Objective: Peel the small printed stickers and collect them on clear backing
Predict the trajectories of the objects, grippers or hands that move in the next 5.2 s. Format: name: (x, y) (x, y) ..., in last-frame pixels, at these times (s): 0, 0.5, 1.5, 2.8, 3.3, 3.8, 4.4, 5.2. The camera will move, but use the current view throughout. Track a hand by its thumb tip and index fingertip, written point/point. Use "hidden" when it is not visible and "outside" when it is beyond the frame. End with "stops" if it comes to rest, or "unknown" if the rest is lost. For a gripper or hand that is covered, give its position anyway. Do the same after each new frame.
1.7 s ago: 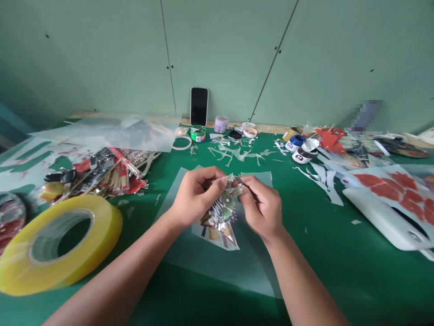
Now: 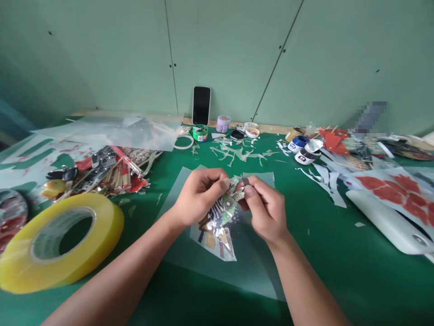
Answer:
glossy patterned sticker sheet: (220, 220) (219, 223) (217, 225) (215, 212) stops
slim pink craft knife: hidden hidden hidden (232, 187) (246, 215) (245, 217) (245, 218) (256, 213)
left hand: (235, 177)/(220, 196) (237, 182)/(224, 199) (245, 183)/(226, 199) (217, 189)/(218, 188) (219, 184)/(220, 186) (219, 185)/(219, 189) (219, 186)/(221, 188) (226, 191)/(227, 190)
right hand: (242, 188)/(242, 203) (238, 189)/(241, 205) (240, 190)/(243, 208) (231, 188)/(227, 186) (230, 186)/(229, 180) (228, 187)/(227, 182) (227, 187)/(226, 181) (228, 187)/(237, 193)

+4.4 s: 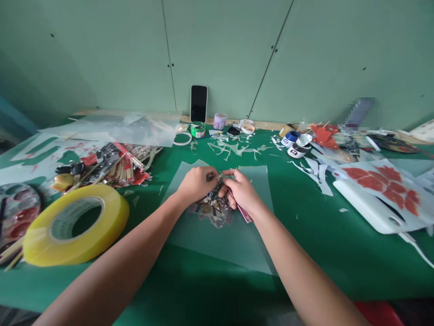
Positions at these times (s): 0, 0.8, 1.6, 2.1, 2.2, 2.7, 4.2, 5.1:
glossy patterned sticker sheet: (213, 201) (213, 201) (213, 195) (212, 172) (205, 183) (190, 190) (205, 162) (218, 196)
slim pink craft knife: (240, 206) (249, 200) (244, 187) (246, 196) (244, 207) (225, 192) (243, 154) (244, 161)
left hand: (215, 178)/(218, 180) (222, 182)/(223, 182) (217, 172)/(218, 171) (230, 186)/(229, 186) (222, 187)/(220, 191) (207, 189)/(207, 205) (222, 155)/(222, 175) (233, 173)/(226, 174)
right hand: (224, 179)/(222, 174) (224, 178)/(232, 184) (226, 175)/(235, 182) (232, 160)/(239, 174) (226, 172)/(235, 185) (215, 197)/(218, 203) (228, 155)/(229, 165) (231, 161)/(231, 170)

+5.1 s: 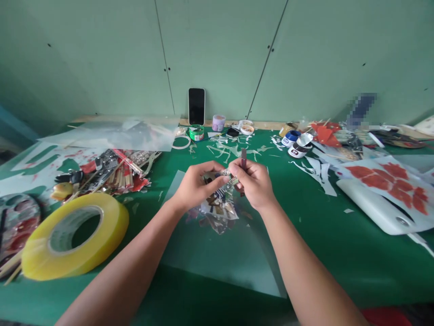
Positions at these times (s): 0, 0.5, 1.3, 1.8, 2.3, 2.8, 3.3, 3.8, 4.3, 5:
glossy patterned sticker sheet: (218, 201) (215, 201) (214, 200) (212, 203) (209, 212) (207, 214) (206, 215) (213, 207) stops
slim pink craft knife: (243, 165) (237, 163) hidden hidden hidden hidden hidden (247, 171) (244, 171) (236, 190)
left hand: (232, 177)/(226, 178) (226, 168)/(220, 176) (223, 166)/(220, 177) (225, 170)/(220, 180) (228, 177)/(210, 193) (225, 181)/(206, 194) (222, 183)/(205, 194) (225, 174)/(212, 189) (225, 177)/(217, 188) (213, 184)/(216, 184)
right hand: (230, 165)/(230, 174) (235, 165)/(227, 173) (223, 175)/(218, 180) (222, 177)/(225, 187) (222, 184)/(229, 198) (219, 190)/(229, 202) (220, 191)/(233, 201) (234, 171)/(234, 185) (225, 172)/(228, 178) (227, 178)/(223, 178)

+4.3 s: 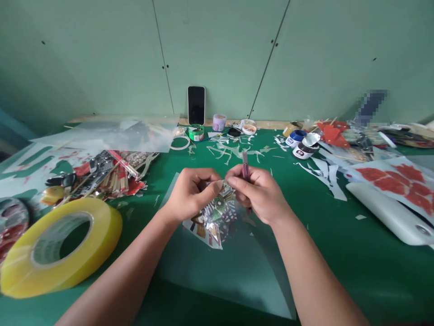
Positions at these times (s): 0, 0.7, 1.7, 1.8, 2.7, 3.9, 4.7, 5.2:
slim pink craft knife: (246, 175) (238, 194) (246, 215) (245, 214) (235, 182) hidden hidden hidden
left hand: (226, 182)/(217, 194) (213, 188)/(216, 187) (214, 185)/(215, 187) (214, 184)/(215, 187) (215, 181)/(215, 185) (225, 178)/(221, 191) stops
right hand: (225, 176)/(229, 183) (228, 181)/(223, 181) (222, 191)/(221, 186) (222, 191)/(222, 186) (229, 175)/(228, 171) (230, 186)/(224, 190) stops

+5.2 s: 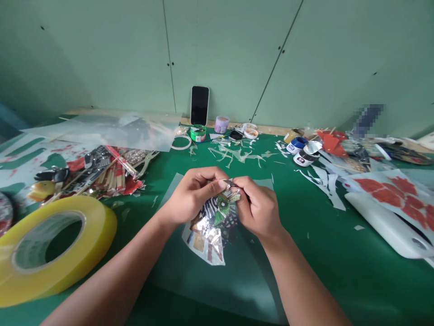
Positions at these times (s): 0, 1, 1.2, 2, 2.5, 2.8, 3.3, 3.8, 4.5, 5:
left hand: (232, 181)/(227, 193) (233, 183)/(218, 200) (233, 183)/(218, 200) (230, 183)/(217, 201) (230, 183)/(218, 200) (229, 185)/(216, 201) (229, 184)/(213, 200) (228, 184)/(217, 199) (230, 182)/(216, 200) (231, 184)/(214, 202)
right hand: (237, 188)/(227, 192) (235, 188)/(226, 192) (236, 188)/(228, 191) (235, 188)/(227, 190) (235, 187)/(227, 193) (234, 189)/(230, 196) (235, 188)/(230, 193) (232, 187)/(229, 195) (233, 189)/(231, 198) (233, 191)/(238, 205)

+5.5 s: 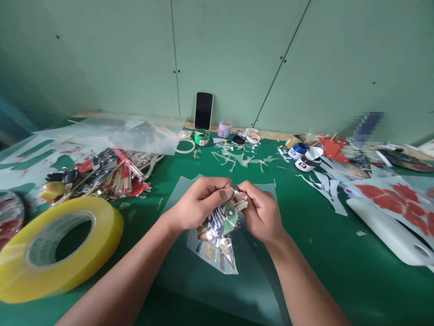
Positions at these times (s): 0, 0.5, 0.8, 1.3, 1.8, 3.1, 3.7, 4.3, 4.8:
glossy patterned sticker sheet: (218, 232) (218, 234) (217, 234) (216, 234) (216, 235) (219, 234) (220, 235) (227, 222) (224, 225)
slim pink craft knife: hidden hidden hidden hidden hidden (244, 192) (285, 187) (267, 187) (258, 190)
left hand: (236, 187)/(219, 204) (234, 188)/(216, 207) (235, 188)/(214, 206) (234, 188)/(216, 207) (232, 187)/(213, 203) (237, 200)/(216, 208) (236, 202)/(212, 210) (238, 190)/(221, 204) (239, 196)/(230, 203)
right hand: (237, 195)/(239, 207) (237, 196)/(241, 209) (236, 196)/(238, 209) (236, 196)/(229, 202) (236, 196)/(234, 205) (236, 190)/(246, 204) (277, 169)/(284, 187) (256, 173)/(251, 185) (239, 189)/(242, 198)

